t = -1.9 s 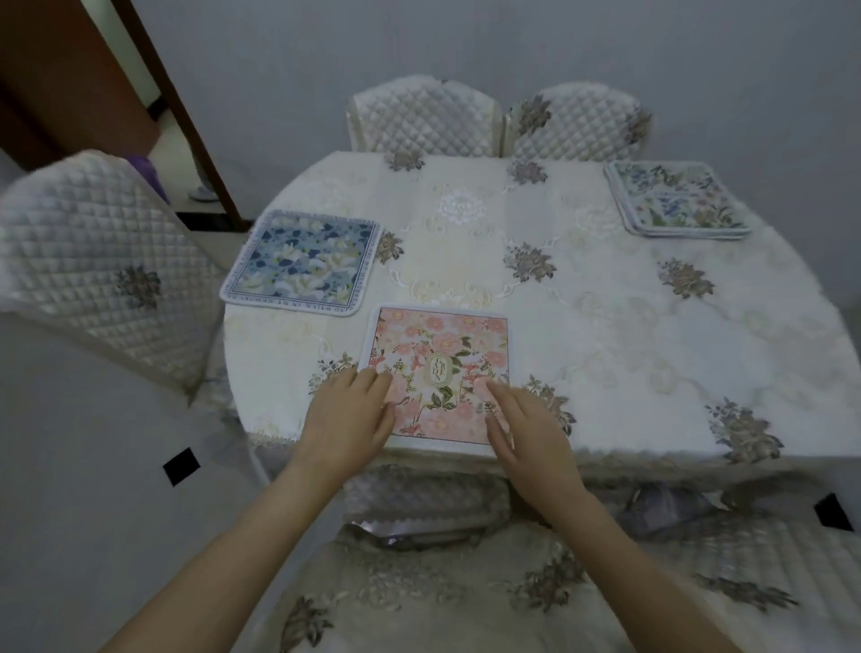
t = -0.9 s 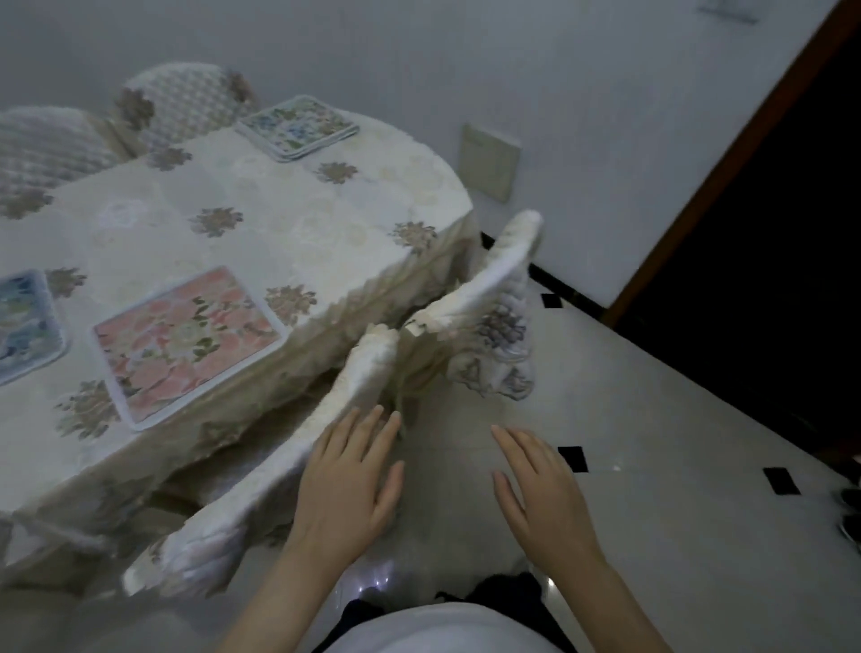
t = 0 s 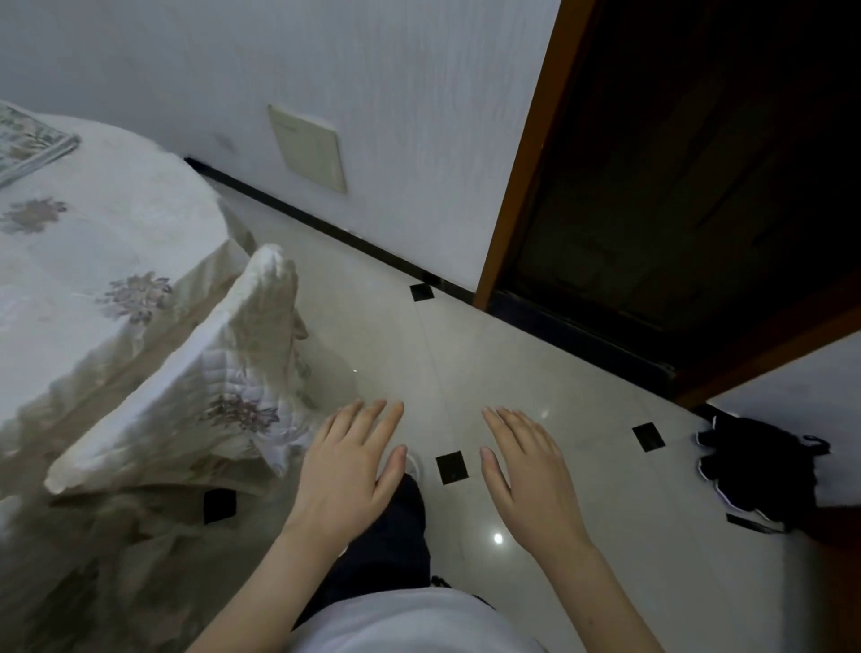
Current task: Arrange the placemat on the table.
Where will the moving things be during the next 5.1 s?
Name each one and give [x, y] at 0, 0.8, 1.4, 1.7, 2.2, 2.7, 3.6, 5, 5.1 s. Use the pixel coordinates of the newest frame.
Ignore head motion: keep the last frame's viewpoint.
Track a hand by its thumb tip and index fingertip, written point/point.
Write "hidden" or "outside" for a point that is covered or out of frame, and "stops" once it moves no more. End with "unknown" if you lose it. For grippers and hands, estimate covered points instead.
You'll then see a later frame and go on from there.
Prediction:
wildflower placemat with BEAUTIFUL in capitals: [13, 139] [13, 139] [13, 139] [13, 139] [13, 139] [13, 139] [13, 139] outside outside
left hand: [399, 444]/[395, 411] [396, 158]/[384, 155] [341, 90]/[324, 95] [275, 63]/[260, 70] [178, 34]/[165, 46] [103, 9]/[86, 21] outside [2, 114]/outside [6, 108]/outside
right hand: [488, 449]/[487, 414] [452, 137]/[446, 133] [378, 77]/[367, 81] [304, 47]/[293, 49] [203, 14]/[193, 20] outside outside outside outside

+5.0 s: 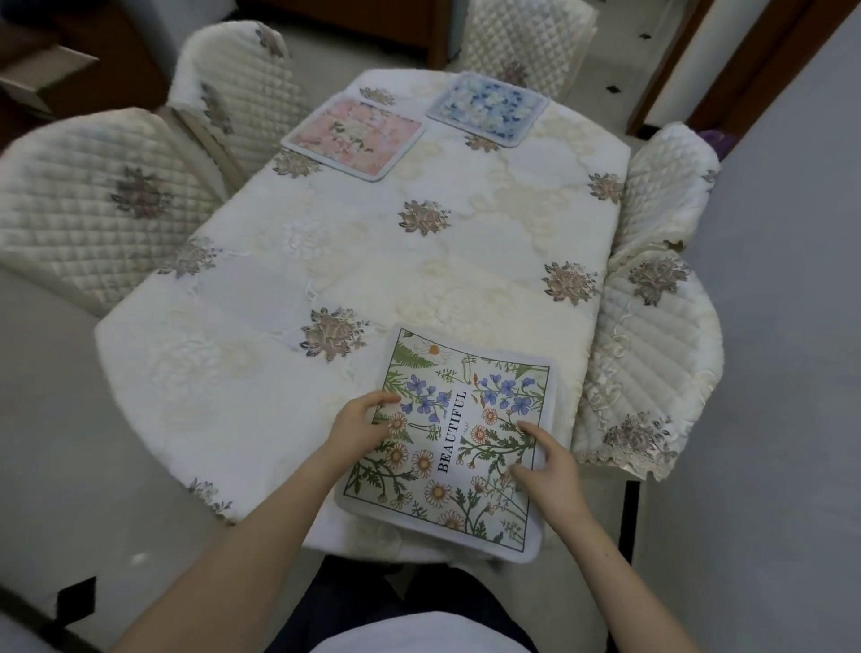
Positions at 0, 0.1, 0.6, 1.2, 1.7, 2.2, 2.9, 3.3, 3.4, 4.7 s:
wildflower placemat with BEAUTIFUL in capitals: [452, 435] [442, 428] [344, 398] [207, 370] [217, 329] [208, 269] [233, 277] stops
left hand: [385, 429]/[400, 400] [369, 428]/[386, 395] [257, 415]/[272, 375] [118, 367]/[134, 333] [139, 321]/[155, 293] [147, 251]/[162, 232] [177, 270]/[180, 252] [225, 234]/[238, 217] [233, 229]/[248, 213] [164, 281]/[178, 259]
right hand: [516, 472]/[518, 425] [510, 460]/[510, 412] [410, 420]/[412, 368] [265, 396]/[276, 349] [265, 351]/[278, 312] [240, 287]/[260, 256] [256, 291]/[286, 278] [230, 234]/[257, 219] [235, 228]/[262, 218] [238, 300]/[266, 281]

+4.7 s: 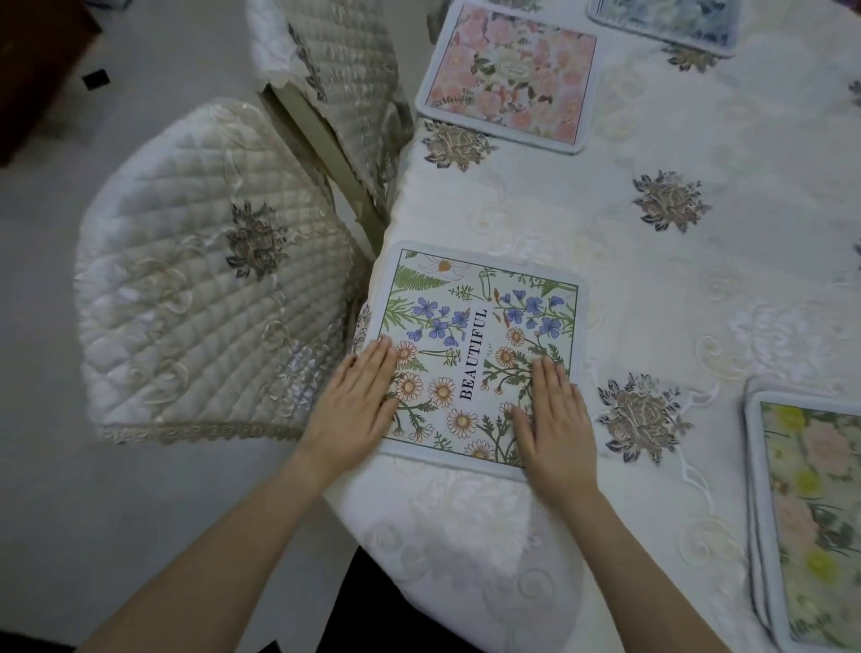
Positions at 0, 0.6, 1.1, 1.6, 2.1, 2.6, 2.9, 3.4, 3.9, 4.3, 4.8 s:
green placemat with pink and yellow flowers: [827, 525] [827, 525] [827, 525] [827, 525] [827, 525] [827, 525] [827, 525] [827, 525] [829, 507] [815, 503] [834, 511]
left hand: [394, 393]/[387, 348] [475, 392]/[467, 337] outside/[457, 560] outside outside outside outside outside [860, 545]/[821, 492] [837, 536]/[806, 506] outside
right hand: [518, 405]/[540, 362] [592, 419]/[590, 361] outside outside outside outside outside outside outside outside outside

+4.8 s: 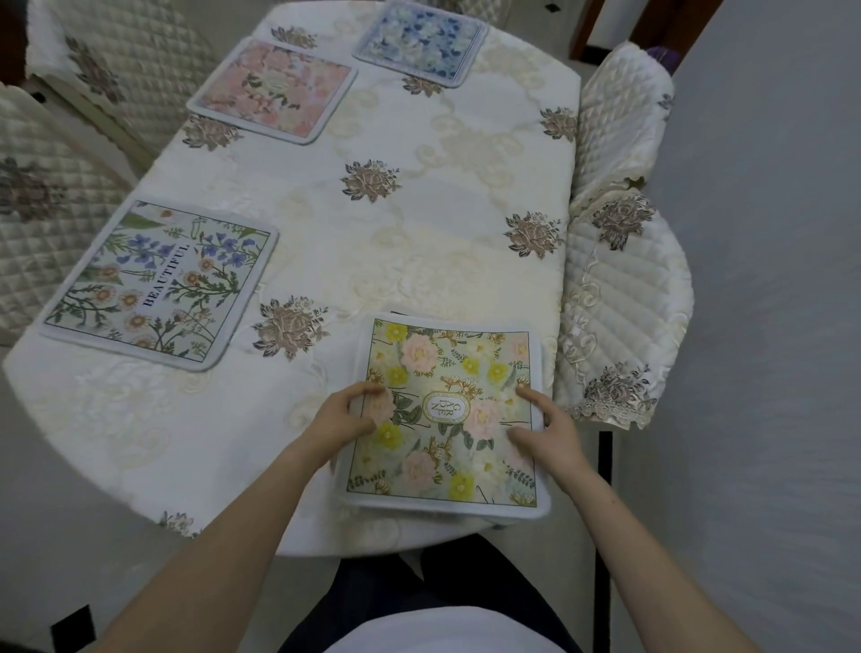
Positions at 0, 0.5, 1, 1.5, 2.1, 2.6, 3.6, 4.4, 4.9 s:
green placemat with pink and yellow flowers: [445, 408] [453, 377] [547, 360] [757, 371] [726, 210] [655, 132] [555, 58] [516, 126] [513, 130]
left hand: [369, 425]/[386, 389] [365, 379]/[384, 334] [460, 366]/[475, 315] [681, 390]/[683, 335] [672, 226]/[667, 183] [634, 157]/[617, 123] [553, 85]/[529, 68] [528, 155]/[504, 147] [508, 110]/[480, 113]
right hand: [512, 436]/[515, 393] [529, 413]/[536, 371] [644, 413]/[661, 358] outside [824, 221]/[824, 177] [717, 119]/[707, 85] [592, 28]/[570, 10] [536, 95]/[513, 86] [514, 88]/[488, 82]

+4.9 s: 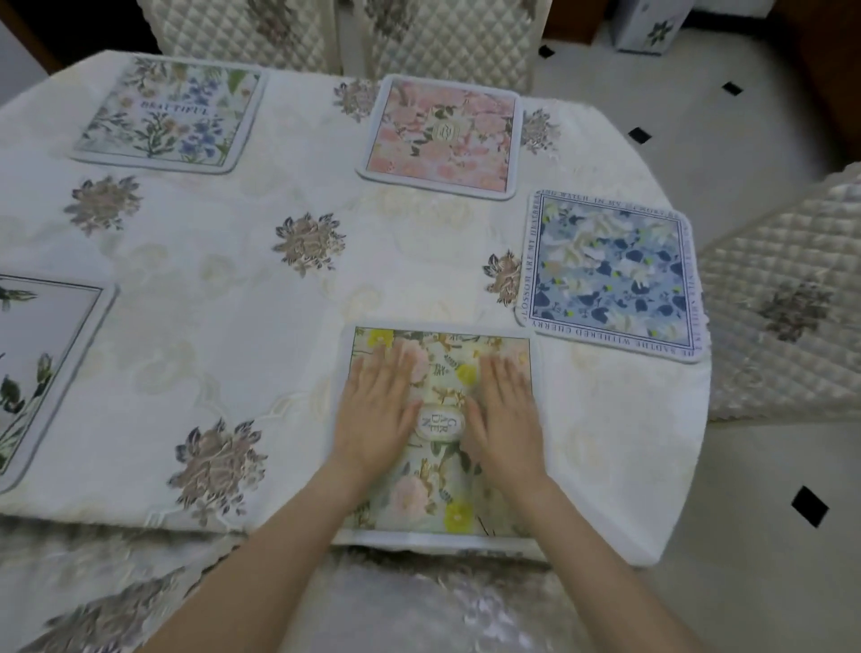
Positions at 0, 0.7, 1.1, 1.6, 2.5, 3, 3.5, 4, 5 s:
white floral placemat with cursive Beautiful: [24, 364] [24, 364] [24, 364] [24, 364] [24, 364] [24, 364] [24, 364] [24, 364] [3, 364]
left hand: [417, 391]/[405, 347] [381, 365]/[373, 327] [438, 459]/[433, 409] [390, 457]/[384, 409] [388, 558]/[372, 481] outside outside outside outside
right hand: [472, 396]/[485, 354] [497, 367]/[515, 333] [425, 443]/[435, 400] [475, 450]/[488, 405] [483, 518]/[461, 449] outside/[254, 604] outside outside outside/[31, 337]

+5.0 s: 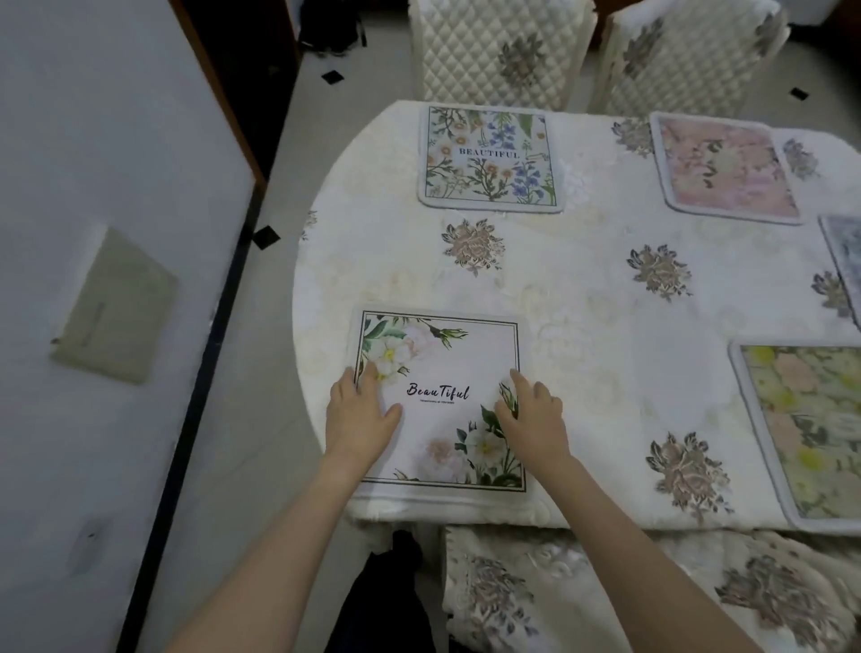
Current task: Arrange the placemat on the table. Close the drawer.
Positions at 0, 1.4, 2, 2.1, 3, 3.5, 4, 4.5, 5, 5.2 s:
white floral placemat with cursive Beautiful: [439, 396] [551, 414] stops
left hand: [395, 404]/[369, 366] [487, 426]/[469, 390] [535, 377]/[525, 331] [529, 373]/[517, 337] [550, 447]/[540, 402] [516, 461]/[498, 418] [473, 445]/[458, 413] [211, 631]/[213, 549] outside/[4, 458] [36, 398]/[43, 353]
right hand: [503, 401]/[514, 371] [633, 422]/[630, 391] [533, 358]/[527, 331] [529, 366]/[529, 337] [548, 434]/[549, 400] [608, 444]/[605, 404] [567, 425]/[549, 382] [310, 574]/[315, 503] [151, 480]/[171, 425] [157, 373]/[178, 336]

